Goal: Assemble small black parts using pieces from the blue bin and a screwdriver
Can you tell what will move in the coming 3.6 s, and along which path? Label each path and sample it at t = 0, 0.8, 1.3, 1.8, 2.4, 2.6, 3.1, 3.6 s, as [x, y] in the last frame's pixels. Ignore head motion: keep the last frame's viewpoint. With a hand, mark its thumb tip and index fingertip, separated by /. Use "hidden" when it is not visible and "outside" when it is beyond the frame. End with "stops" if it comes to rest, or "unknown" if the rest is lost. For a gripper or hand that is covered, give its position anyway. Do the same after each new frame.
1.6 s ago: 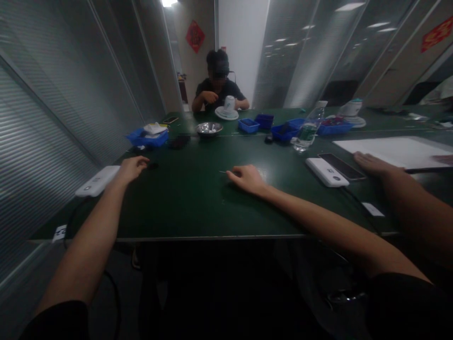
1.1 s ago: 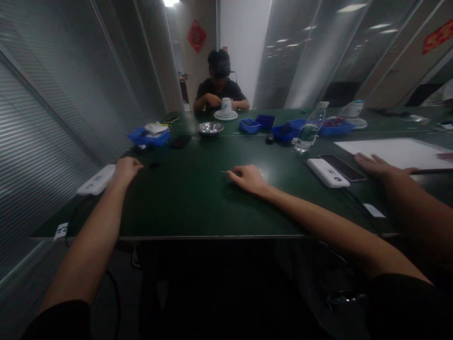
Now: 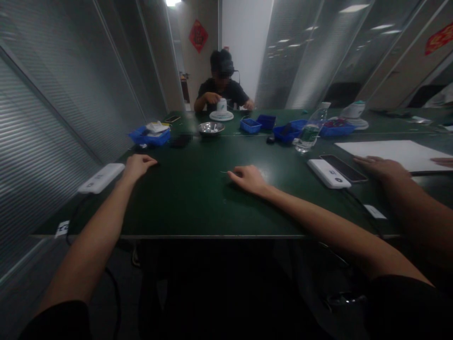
green-handled screwdriver: [234, 173] [234, 173] [231, 177] [229, 181] [228, 182] [227, 183] [227, 183] [231, 179]
small round black part: [156, 165] [155, 167] [186, 170] [208, 182] [211, 184] stops
left hand: [156, 163]/[155, 162] [155, 166]/[155, 165] [185, 172]/[187, 170] [208, 184]/[210, 180] [210, 186]/[213, 183] [211, 186]/[215, 184] [215, 190]/[220, 184] [212, 190]/[219, 178]
right hand: [229, 173]/[235, 180] [228, 173]/[235, 181] [227, 178]/[232, 183] [225, 185]/[228, 182] [223, 187]/[226, 183] [223, 188]/[225, 184] [222, 187]/[224, 184] [228, 179]/[231, 182]

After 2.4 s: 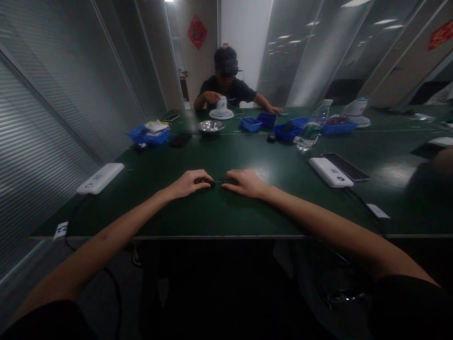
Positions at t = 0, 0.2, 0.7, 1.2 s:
right hand: [224, 187]/[226, 183] [223, 187]/[225, 183] [222, 187]/[224, 184] [229, 179]/[231, 182]

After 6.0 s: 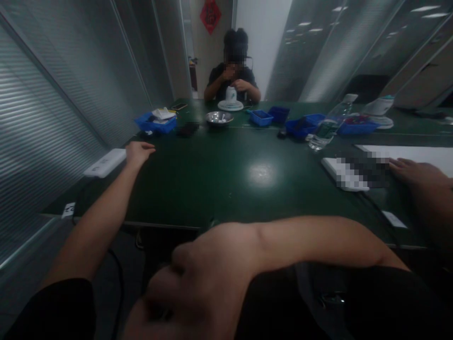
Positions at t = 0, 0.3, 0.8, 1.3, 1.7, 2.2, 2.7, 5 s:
green-handled screwdriver: [211, 225] [227, 198] [247, 167] [259, 166] [240, 177] [239, 183] [239, 184] [249, 181]
small round black part: hidden hidden hidden hidden [202, 166] [222, 182] [227, 185] [222, 183]
left hand: [155, 150]/[153, 148] [156, 151]/[154, 148] [157, 150]/[157, 148] [157, 150]/[154, 149] [201, 167]/[202, 165] [223, 185]/[224, 181] [225, 188]/[228, 183] unknown
right hand: [209, 273]/[194, 285] [239, 181]/[225, 176] [250, 167]/[238, 159] [255, 171]/[254, 163] [242, 179]/[239, 174] [240, 187]/[238, 183] [238, 187]/[235, 182] [369, 154]/[386, 165]

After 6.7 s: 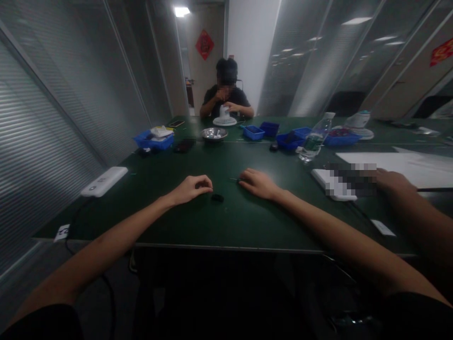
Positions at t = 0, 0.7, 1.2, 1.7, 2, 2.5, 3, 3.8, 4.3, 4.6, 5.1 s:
green-handled screwdriver: [242, 180] [243, 180] [243, 180] [242, 180] [242, 180] [242, 180] [242, 180] [231, 193] stops
small round black part: [217, 197] [217, 197] [161, 166] [156, 166] [156, 166] [156, 166] [156, 166] [211, 193] [211, 194] [213, 196] [214, 198]
left hand: [211, 190]/[212, 189] [215, 199]/[222, 197] [163, 167]/[164, 166] [151, 172]/[147, 172] [153, 167]/[148, 168] [154, 164]/[151, 163] [154, 164]/[153, 161] [212, 195]/[214, 191] [212, 197]/[215, 193] stops
right hand: [242, 184]/[241, 181] [242, 184]/[241, 181] [242, 184]/[241, 181] [242, 184]/[241, 181] [242, 185]/[241, 181] [242, 184]/[241, 181] [242, 184]/[242, 181] [233, 198]/[230, 193] stops

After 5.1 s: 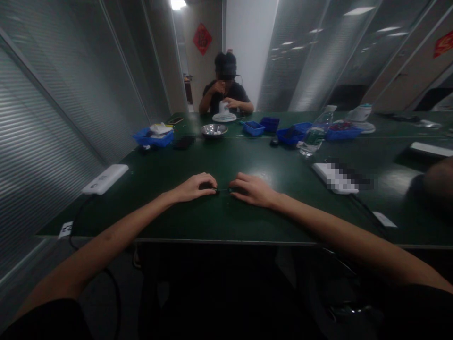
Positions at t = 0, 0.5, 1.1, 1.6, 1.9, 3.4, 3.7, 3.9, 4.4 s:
small round black part: [215, 193] [217, 194] [218, 194] [218, 194] [218, 194] hidden [150, 166] stops

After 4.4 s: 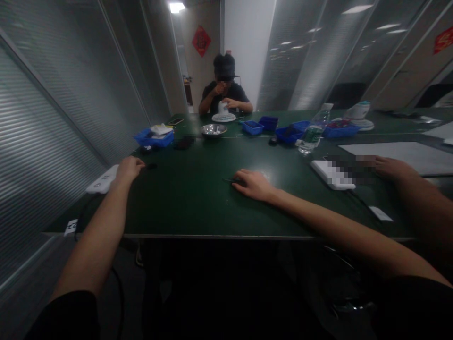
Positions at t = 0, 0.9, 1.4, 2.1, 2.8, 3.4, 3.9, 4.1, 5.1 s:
small round black part: [151, 166] [151, 166] [154, 166] [154, 166] [200, 174] [212, 187] [214, 189] [215, 191] [218, 191]
left hand: [144, 168]/[143, 166] [153, 164]/[153, 163] [155, 165]/[155, 163] [156, 166]/[155, 163] [198, 175]/[200, 172] [211, 189]/[213, 185] [212, 190]/[215, 187] [213, 191]/[217, 189] [216, 193]/[218, 190]

